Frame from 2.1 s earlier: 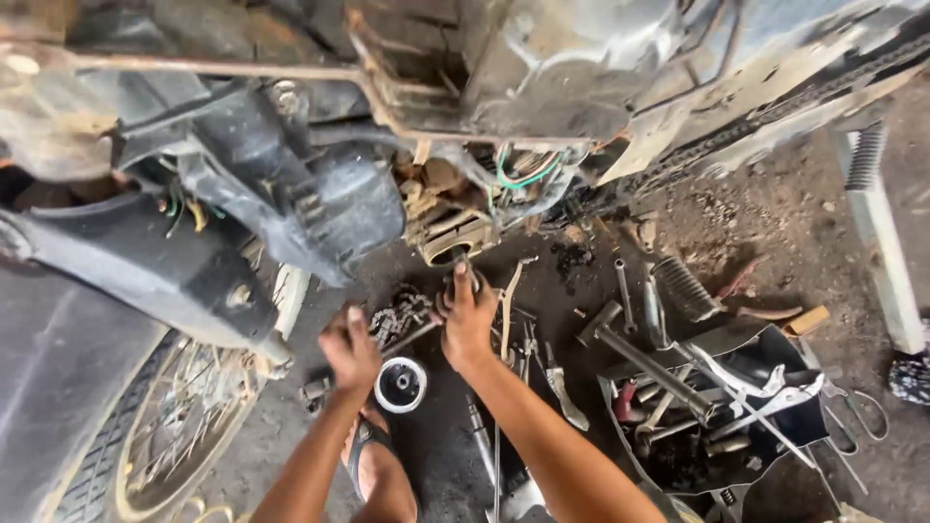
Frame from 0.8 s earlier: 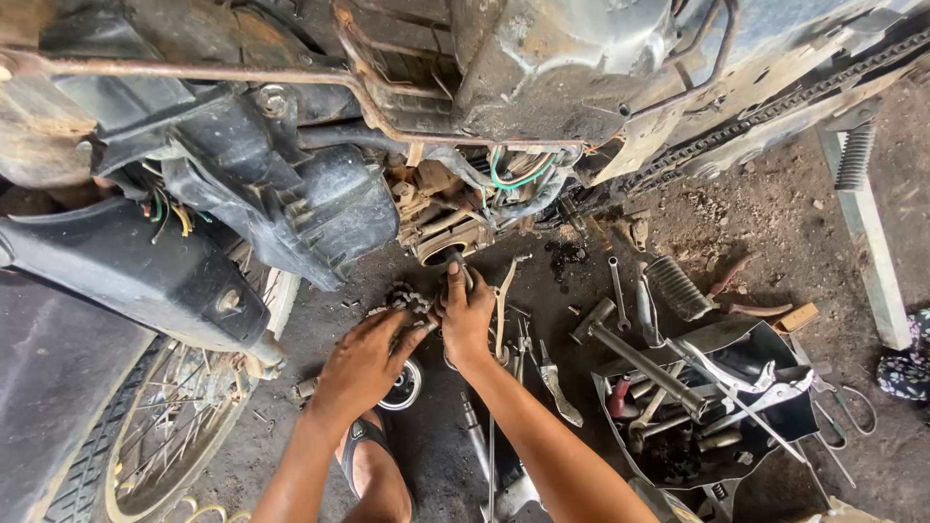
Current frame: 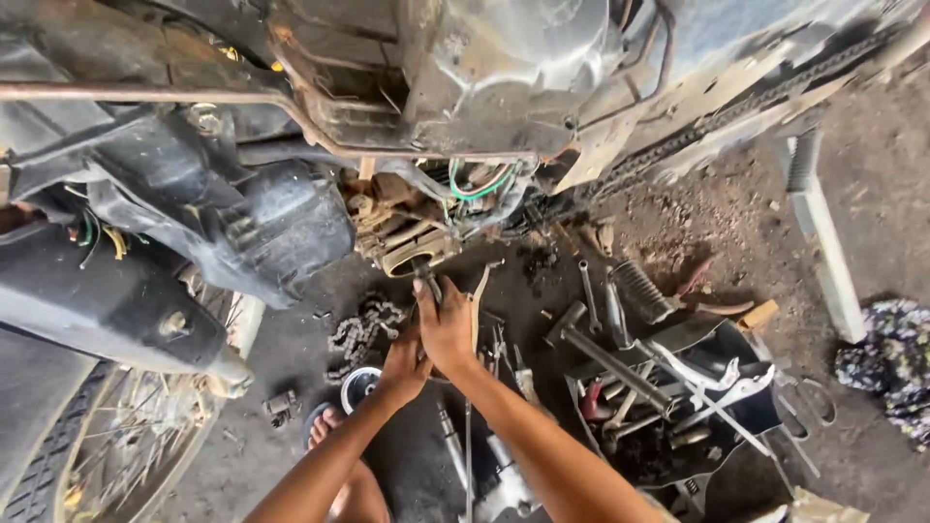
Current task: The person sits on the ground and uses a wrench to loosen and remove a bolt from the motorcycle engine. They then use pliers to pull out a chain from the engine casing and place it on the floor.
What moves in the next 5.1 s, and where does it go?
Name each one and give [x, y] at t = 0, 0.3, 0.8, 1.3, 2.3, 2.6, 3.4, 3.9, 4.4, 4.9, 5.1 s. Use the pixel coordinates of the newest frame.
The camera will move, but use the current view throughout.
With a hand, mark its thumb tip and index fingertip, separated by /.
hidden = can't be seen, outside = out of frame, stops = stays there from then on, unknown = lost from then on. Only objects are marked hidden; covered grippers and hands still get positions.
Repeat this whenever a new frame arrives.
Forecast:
L-shaped metal socket wrench: [429, 298] [394, 348] [437, 289] [445, 345] [605, 485] [593, 412] [548, 405] [511, 372] [478, 375] [464, 383] [454, 392]
left hand: [434, 351]/[429, 323] [395, 372]/[379, 338] [397, 378]/[389, 344] [416, 331]/[425, 331] [495, 359]/[487, 376] [472, 379]/[475, 381] [473, 357]/[477, 367] [426, 297]/[425, 318] [452, 300]/[442, 310] [451, 294]/[445, 305] [437, 290]/[447, 304]
right hand: [414, 286]/[435, 281] [434, 274]/[423, 291] [429, 285]/[444, 292] [432, 344]/[439, 344] [622, 393]/[612, 388] [809, 395]/[763, 427] [696, 479]/[624, 444] [598, 398]/[564, 383] [501, 417]/[478, 426] [490, 415]/[464, 428] [469, 416]/[469, 414]

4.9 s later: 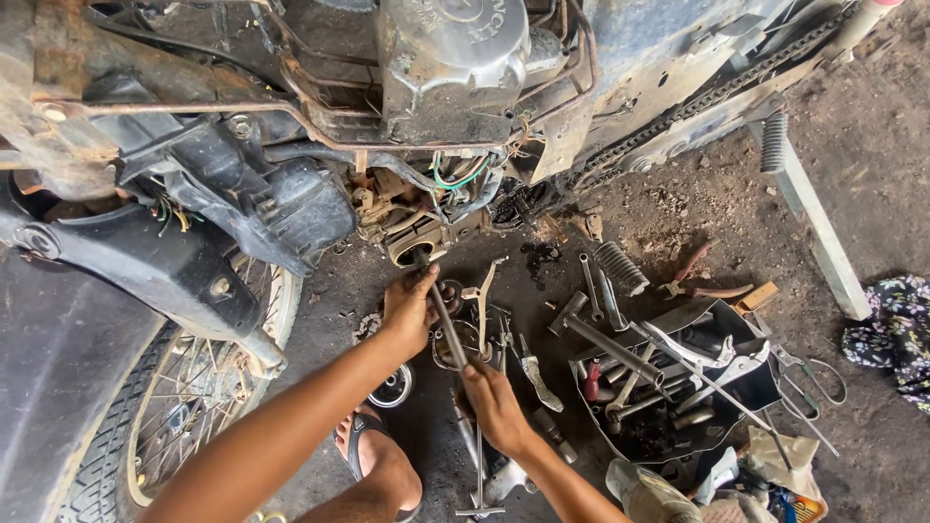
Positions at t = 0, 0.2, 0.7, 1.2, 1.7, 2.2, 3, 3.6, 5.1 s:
left hand: [438, 266]/[435, 277] [429, 265]/[439, 278] [418, 265]/[444, 271] [428, 261]/[435, 267] [426, 253]/[435, 267] [414, 264]/[434, 268] [425, 259]/[433, 263] [411, 265]/[428, 268] [423, 271]/[426, 273]
right hand: [473, 363]/[454, 377] [456, 365]/[459, 367] [461, 351]/[451, 348] [449, 357]/[445, 339] [454, 359]/[447, 346] [453, 352]/[442, 346] [451, 350]/[443, 337] [451, 345]/[443, 338] [454, 354]/[473, 319]

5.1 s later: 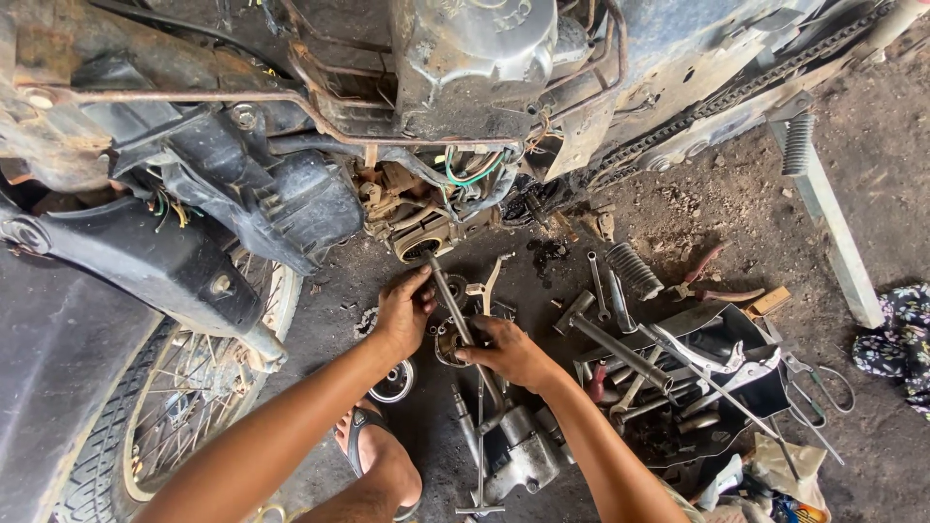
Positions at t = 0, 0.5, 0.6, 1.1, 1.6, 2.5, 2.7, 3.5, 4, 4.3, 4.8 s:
L-shaped metal socket wrench: [466, 337] [466, 334] [462, 332] [449, 346] [454, 342] [452, 347] [450, 350] [455, 346] [447, 348] [446, 344] [450, 340]
left hand: [427, 269]/[430, 271] [428, 262]/[420, 269] [436, 266]/[422, 275] [417, 269]/[440, 277] [411, 274]/[433, 275] [410, 262]/[434, 278] stops
right hand: [458, 356]/[478, 319] [454, 344]/[466, 325] [450, 352]/[469, 317] [454, 339]/[448, 337] [462, 358]/[455, 363] [451, 361]/[442, 353] [454, 363]/[453, 341] [452, 359]/[445, 349] [446, 348]/[435, 349] [447, 345]/[434, 344] [450, 353]/[442, 338]

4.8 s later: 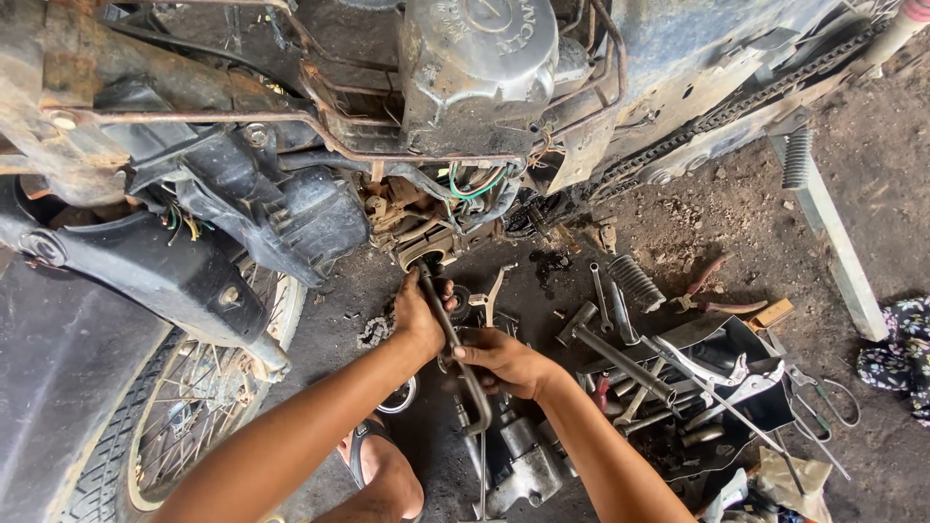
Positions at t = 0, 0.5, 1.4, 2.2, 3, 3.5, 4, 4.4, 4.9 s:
L-shaped metal socket wrench: [455, 346] [458, 346] [501, 351] [566, 330] [567, 328] [562, 302] stops
left hand: [415, 266]/[434, 272] [412, 270]/[438, 276] [440, 284]/[455, 292] [474, 330]/[469, 319] [437, 272]/[366, 250] [444, 248]/[364, 240] [412, 259]/[435, 250] [432, 264]/[396, 260] [431, 262]/[392, 257]
right hand: [455, 359]/[447, 344] [449, 363]/[445, 347] [503, 377]/[500, 360] [537, 348]/[541, 343] [552, 335]/[556, 339] [554, 313]/[556, 313] [503, 364]/[510, 364] [478, 421]/[484, 420] [442, 298]/[455, 255]

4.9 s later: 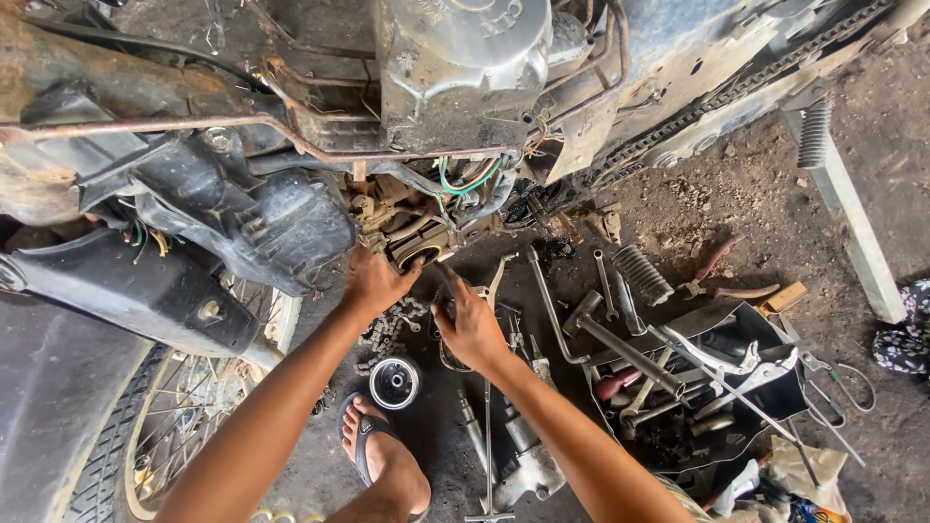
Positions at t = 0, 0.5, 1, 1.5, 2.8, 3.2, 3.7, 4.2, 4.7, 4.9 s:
small round toothed sprocket: hidden hidden hidden hidden [518, 317] [552, 312] [551, 307] [550, 306] [530, 300] [487, 329]
left hand: [423, 264]/[382, 259] [429, 270]/[399, 283] [414, 265]/[386, 251] [412, 262]/[390, 243] [492, 318]/[489, 313] [523, 324]/[523, 315] [524, 322]/[524, 308] [521, 321]/[522, 318] [510, 310]/[505, 314] [479, 327]/[477, 335]
right hand: [434, 305]/[446, 260] [428, 290]/[431, 251] [422, 270]/[431, 251] [417, 276]/[434, 255] [520, 348]/[546, 315] [576, 331]/[569, 321] [576, 329]/[575, 312] [575, 325]/[573, 311] [553, 316]/[553, 307] [548, 320]/[551, 312]

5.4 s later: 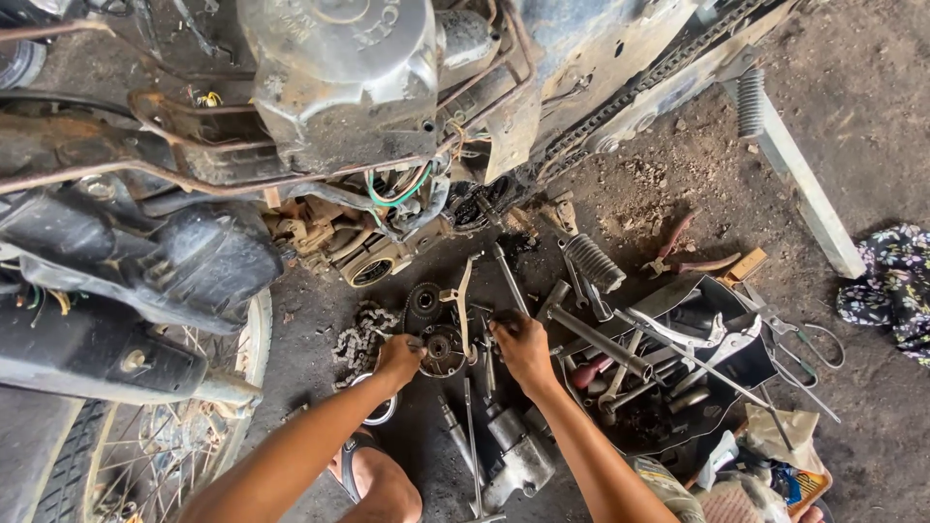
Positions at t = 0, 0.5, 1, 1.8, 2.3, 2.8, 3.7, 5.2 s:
small round toothed sprocket: [421, 350] [449, 353] [453, 354] [444, 322] [489, 318] [488, 320] [473, 302] [496, 212]
left hand: [425, 350]/[420, 346] [458, 359]/[456, 349] [463, 362]/[462, 357] [457, 326]/[460, 320] [480, 338]/[484, 302] [483, 344]/[480, 310] [472, 321]/[462, 272] [498, 280]/[474, 212]
right hand: [491, 324]/[490, 321] [475, 226]/[490, 199] [463, 222]/[486, 185] [480, 295]/[508, 268] [490, 338]/[513, 297] [493, 336]/[512, 299] [492, 308]/[490, 306] [497, 218]/[502, 191]

